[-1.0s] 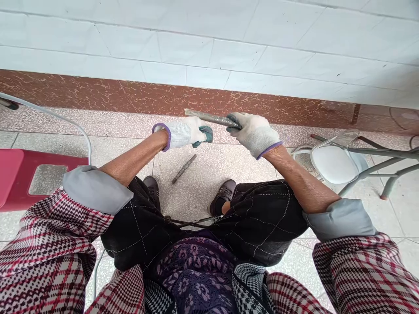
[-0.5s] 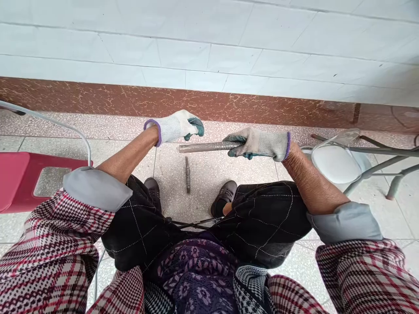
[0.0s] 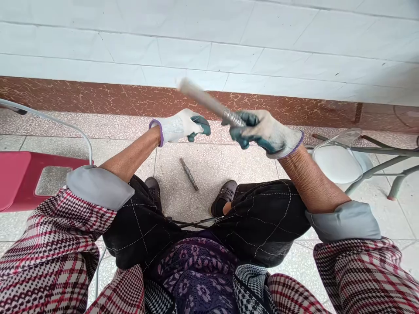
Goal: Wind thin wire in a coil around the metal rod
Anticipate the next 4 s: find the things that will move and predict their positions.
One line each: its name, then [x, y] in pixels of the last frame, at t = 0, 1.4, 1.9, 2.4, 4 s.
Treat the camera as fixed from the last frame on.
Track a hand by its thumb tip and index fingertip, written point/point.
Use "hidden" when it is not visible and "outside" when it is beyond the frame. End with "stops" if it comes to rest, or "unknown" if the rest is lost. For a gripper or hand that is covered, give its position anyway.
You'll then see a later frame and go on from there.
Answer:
metal rod with wire coil: [213, 105] [211, 153] [211, 116] [205, 124] [201, 117]
short wire-wrapped stick: hidden [197, 172] [194, 168] [193, 164] [190, 151]
right hand: [230, 138]/[227, 131] [225, 154]/[226, 151] [227, 128]/[223, 122] [224, 147]/[220, 140] [221, 135]/[217, 128]

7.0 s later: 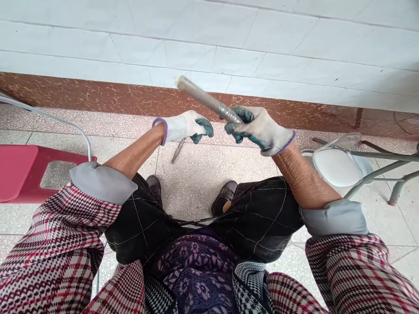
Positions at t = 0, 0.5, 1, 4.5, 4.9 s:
metal rod with wire coil: [209, 101] [212, 114] [214, 124] [214, 135] [205, 140]
short wire-wrapped stick: [178, 150] [179, 152] [169, 154] [172, 177] [172, 177]
left hand: [208, 139]/[213, 138] [197, 134]/[203, 133] [204, 138]/[206, 137] [204, 127]/[201, 129] [201, 138]/[203, 136]

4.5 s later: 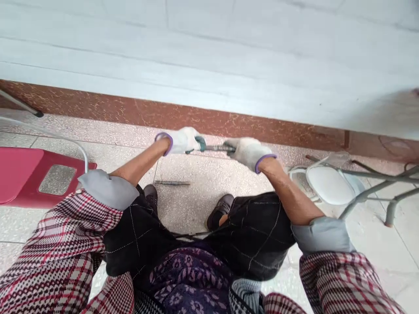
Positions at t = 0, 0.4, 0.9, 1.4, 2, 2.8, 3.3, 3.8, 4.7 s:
metal rod with wire coil: [213, 147] [205, 152] [207, 140] [209, 154] [224, 108] [209, 171] [213, 143] [207, 134] hidden
short wire-wrapped stick: [173, 183] [173, 183] [173, 183] [173, 183] [174, 185] [172, 188] [172, 188] [169, 180] [181, 194]
left hand: [204, 140]/[201, 142] [201, 150]/[203, 148] [199, 148]/[200, 146] [197, 144]/[204, 143] [210, 150]/[216, 149] unknown
right hand: [230, 154]/[227, 155] [219, 157]/[218, 156] [218, 151]/[215, 148] [222, 163]/[218, 158] [231, 138]/[226, 127] [224, 176]/[213, 167] [223, 151]/[220, 148] [223, 155]/[218, 151] unknown

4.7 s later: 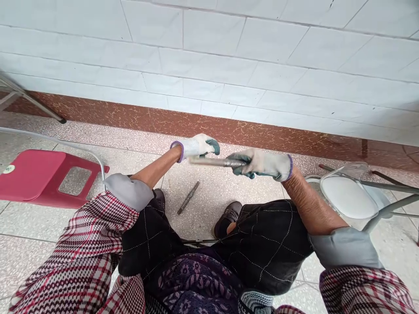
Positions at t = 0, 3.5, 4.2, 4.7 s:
metal rod with wire coil: hidden [224, 120] [218, 145] [233, 112]
short wire-wrapped stick: [189, 198] [214, 191] stops
left hand: [215, 154]/[219, 154] [214, 131]/[218, 125] [210, 153]/[209, 149] [213, 132]/[214, 133]

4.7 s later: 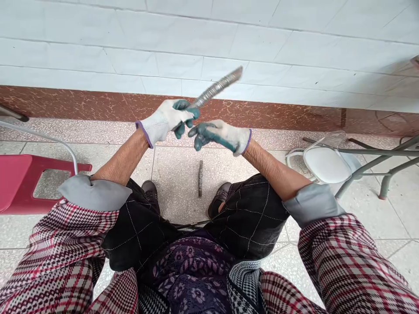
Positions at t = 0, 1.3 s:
metal rod with wire coil: [213, 91] [209, 111]
left hand: [194, 116]/[196, 117] [184, 108]/[186, 103]
right hand: [192, 131]/[190, 138] [223, 130]/[226, 131]

